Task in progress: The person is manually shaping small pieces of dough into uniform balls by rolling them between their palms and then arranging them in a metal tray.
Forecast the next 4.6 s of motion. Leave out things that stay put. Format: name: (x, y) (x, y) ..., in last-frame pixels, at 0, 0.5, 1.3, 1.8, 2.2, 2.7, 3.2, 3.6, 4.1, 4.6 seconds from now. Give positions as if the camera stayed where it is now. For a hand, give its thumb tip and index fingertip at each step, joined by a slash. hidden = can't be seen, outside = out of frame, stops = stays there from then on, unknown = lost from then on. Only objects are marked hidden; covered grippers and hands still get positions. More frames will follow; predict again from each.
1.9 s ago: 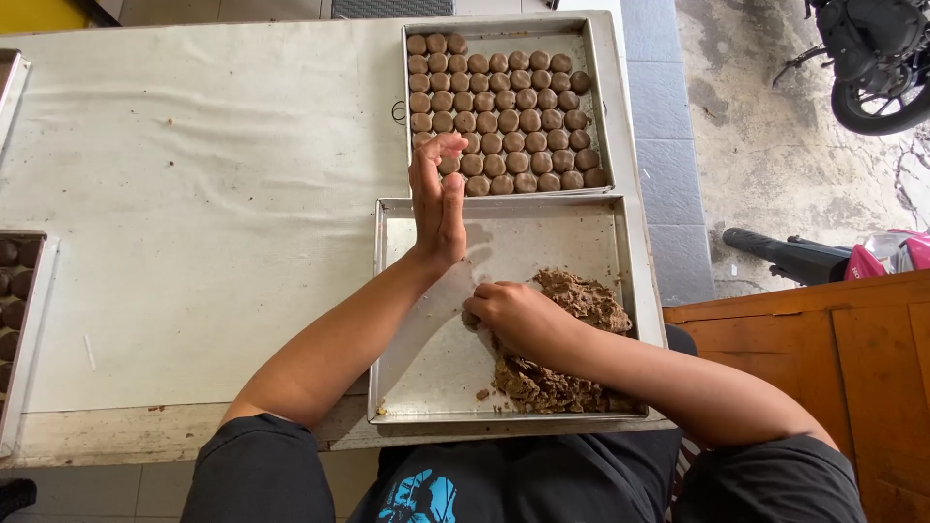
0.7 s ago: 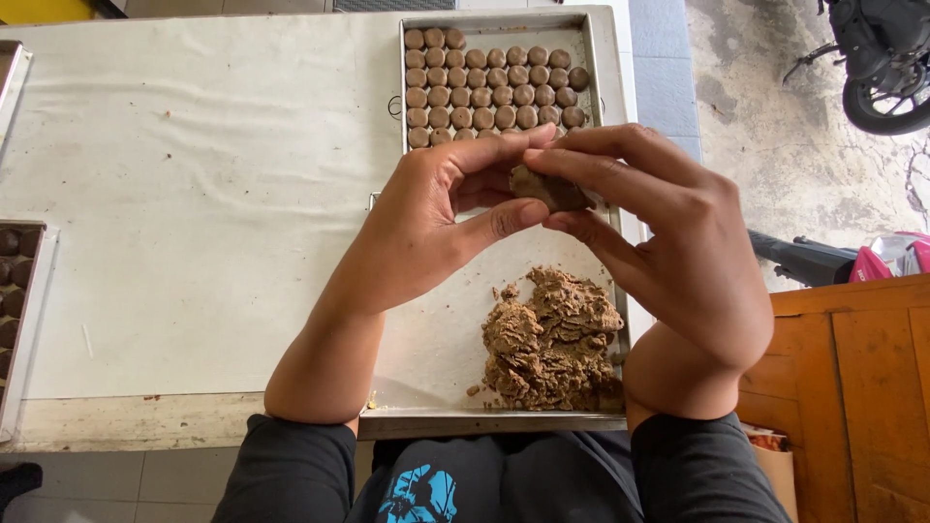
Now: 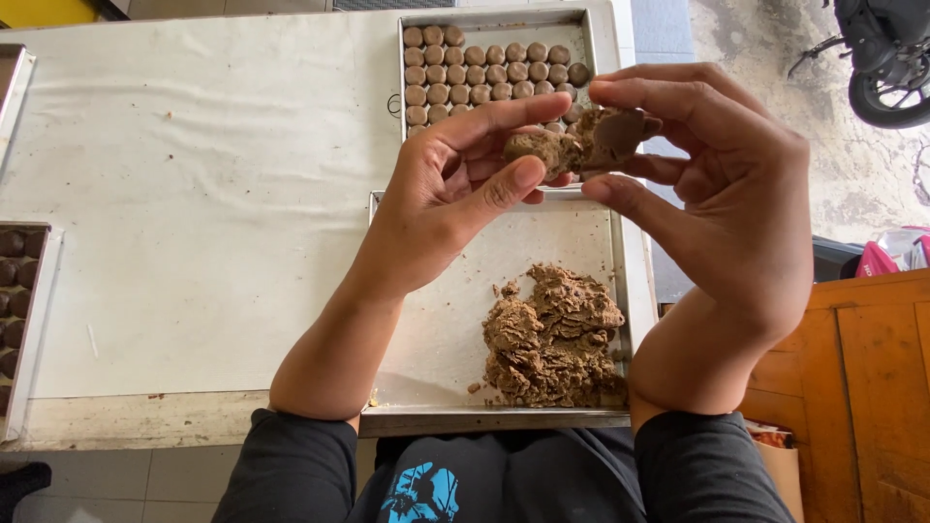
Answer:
brown dough piece: (599, 141) (565, 156) (559, 158) (557, 158) (562, 152) (542, 180) (615, 160) (606, 150) (538, 182) (476, 212)
brown dough piece: hidden hidden hidden hidden hidden hidden (526, 195) (512, 225) (495, 261) (495, 261)
left hand: (540, 168)/(558, 103) (549, 179)/(573, 123) (545, 168)/(551, 146) (556, 175)/(559, 151) (548, 170)/(555, 148) (549, 183)/(564, 176) (562, 215)/(560, 200) (520, 263)/(543, 200) (451, 128)/(522, 74) (485, 118)/(531, 73)
right hand: (580, 189)/(602, 91) (578, 146)/(590, 139) (565, 173)/(551, 131) (569, 157)/(574, 146) (589, 135)/(584, 111) (551, 175)/(550, 158) (569, 202)/(595, 134) (593, 154)/(606, 136) (463, 230)/(452, 229) (493, 207)/(486, 197)

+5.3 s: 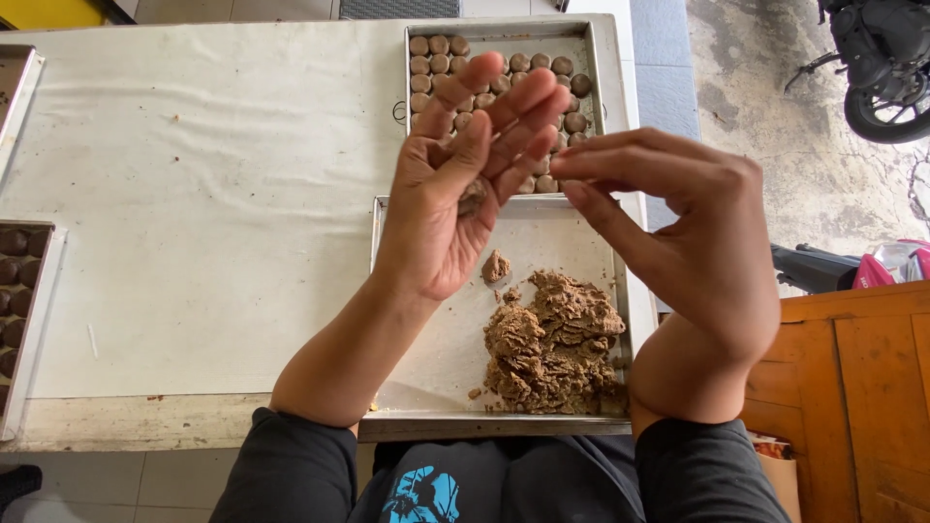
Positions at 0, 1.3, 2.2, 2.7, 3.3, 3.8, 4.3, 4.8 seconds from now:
brown dough piece: (469, 199) (472, 216) (449, 200) (455, 204) (454, 209) (453, 219) (469, 205) (526, 173)
left hand: (482, 123)/(498, 65) (487, 127)/(502, 70) (476, 134)/(454, 47) (482, 134)/(462, 48) (427, 119)/(487, 52) (440, 127)/(508, 65) (438, 117)/(524, 69) (436, 119)/(505, 67)
right hand: (564, 186)/(554, 168) (485, 216)/(478, 210) (567, 162)/(562, 160) (568, 168)/(556, 160) (489, 245)/(470, 203) (479, 222)/(461, 221) (479, 224)/(463, 214) (466, 236)/(454, 215)

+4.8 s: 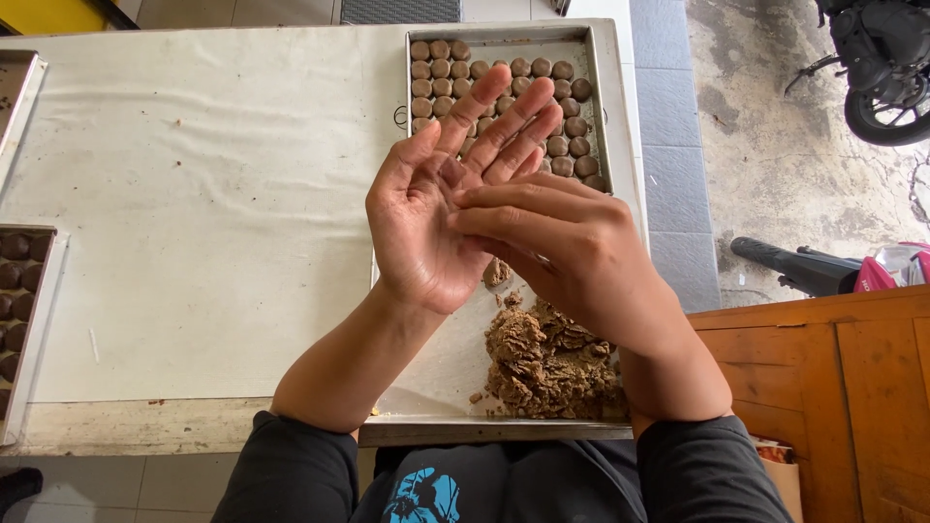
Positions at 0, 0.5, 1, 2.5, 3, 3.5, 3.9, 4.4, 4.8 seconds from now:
brown dough piece: (527, 181) (592, 145) hidden hidden hidden hidden hidden hidden hidden
left hand: (437, 128)/(506, 75) (392, 129)/(434, 62) (345, 121)/(358, 59) (510, 159)/(597, 155) (512, 202)/(536, 121) (488, 168)/(576, 136) (413, 401)/(472, 188) (415, 332)/(413, 149) (489, 141)/(577, 128)
right hand: (467, 244)/(456, 224) (593, 165)/(597, 122) (524, 248)/(517, 248) (428, 348)/(369, 268) (446, 259)/(439, 127) (432, 449)/(362, 272) (450, 355)/(401, 168) (401, 460)/(318, 302) (450, 345)/(380, 127)

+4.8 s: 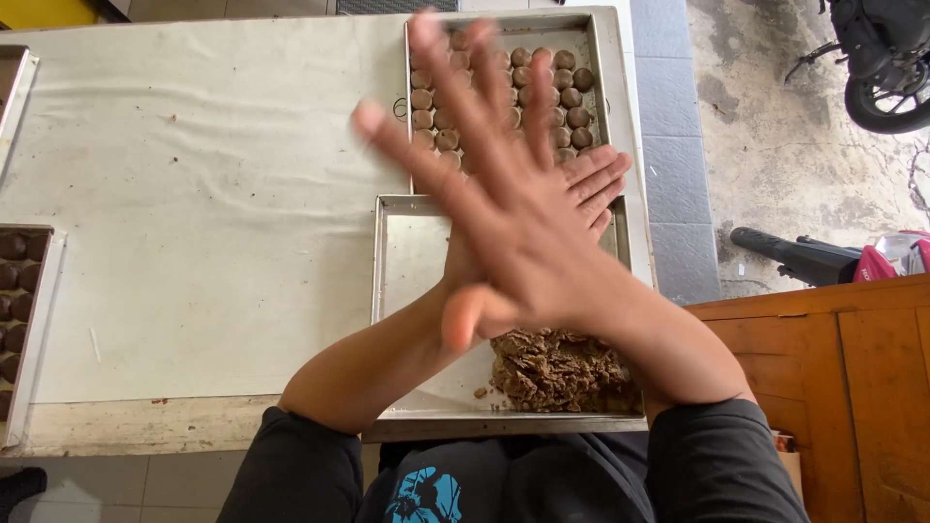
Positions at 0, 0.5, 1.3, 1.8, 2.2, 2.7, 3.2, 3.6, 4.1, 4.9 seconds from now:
brown dough piece: hidden (472, 197) (459, 185) (459, 180) (462, 189) (489, 211) (453, 184) (464, 180) (459, 189) (485, 209)
left hand: (492, 133)/(581, 119) (428, 100)/(538, 66) (424, 97)/(527, 52) (415, 94)/(515, 50) (410, 96)/(515, 45) (445, 109)/(541, 70) (419, 91)/(508, 33) (417, 92)/(508, 38) (414, 92)/(508, 35) (440, 100)/(530, 55)
right hand: (457, 343)/(382, 120) (490, 247)/(453, 184) (481, 306)/(427, 182) (475, 314)/(421, 186) (486, 303)/(443, 173) (468, 214)/(469, 201) (477, 288)/(435, 186) (485, 298)/(437, 186) (492, 274)/(448, 162) (483, 215)/(434, 180)

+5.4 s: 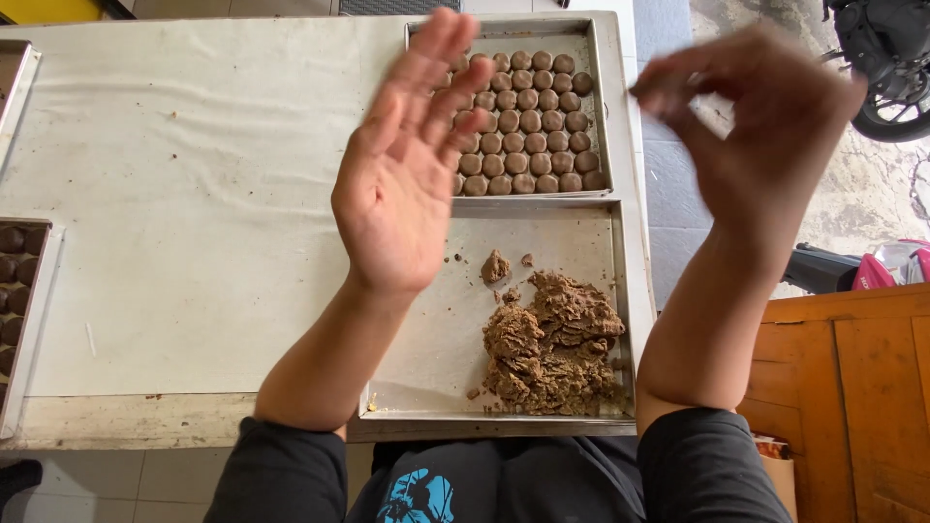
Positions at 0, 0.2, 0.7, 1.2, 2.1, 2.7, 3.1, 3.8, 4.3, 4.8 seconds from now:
brown dough piece: (650, 96) (611, 24) (488, 34) (480, 44) stops
brown dough piece: (494, 267) (494, 267) (494, 267) (494, 267) (529, 224) (573, 199) (565, 188) (686, 164) (635, 183) (612, 180)
brown dough piece: hidden hidden hidden hidden hidden hidden hidden (550, 200) (545, 227) (515, 260)
left hand: (416, 117)/(454, 33) (497, 218)/(513, 175) (497, 225)/(515, 201) (483, 213)/(505, 195) (506, 209)/(510, 174) (572, 218)/(577, 165) (561, 214)/(577, 155) (563, 229)/(569, 179) (567, 259)/(578, 223) (551, 278)/(533, 235)
right hand: (620, 76)/(641, 89) (593, 25)/(616, 10) (496, 28)/(495, 22) (507, 36)/(487, 28) (523, 253)/(514, 218) (560, 213)/(571, 174) (570, 201)/(576, 174) (630, 179)/(664, 141) (641, 190)/(622, 175) (634, 174)/(591, 168)

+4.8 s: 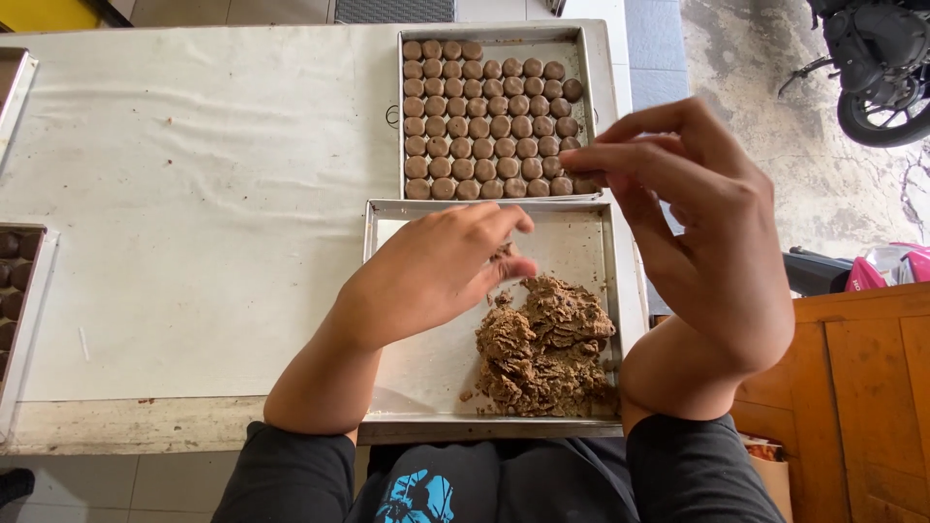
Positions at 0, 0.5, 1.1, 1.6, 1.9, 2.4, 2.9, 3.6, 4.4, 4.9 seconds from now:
brown dough piece: (590, 171) (441, 228) hidden hidden hidden hidden hidden hidden hidden (454, 199)
left hand: (537, 271)/(521, 232) (421, 133)/(517, 92) (444, 138)/(543, 157) (503, 149)/(583, 147) (497, 214)/(578, 175) (443, 156)/(541, 123) (476, 158)/(559, 130) (478, 159)/(572, 134) (444, 140)/(538, 94) (428, 94)/(534, 71)
right hand: (612, 166)/(571, 161) (459, 249)/(446, 252) (459, 278)/(430, 164) (394, 369)/(324, 293) (404, 431)/(320, 291) (433, 327)/(387, 217) (427, 431)/(351, 263) (436, 476)/(342, 301) (550, 407)/(428, 219) (480, 298)/(441, 180)

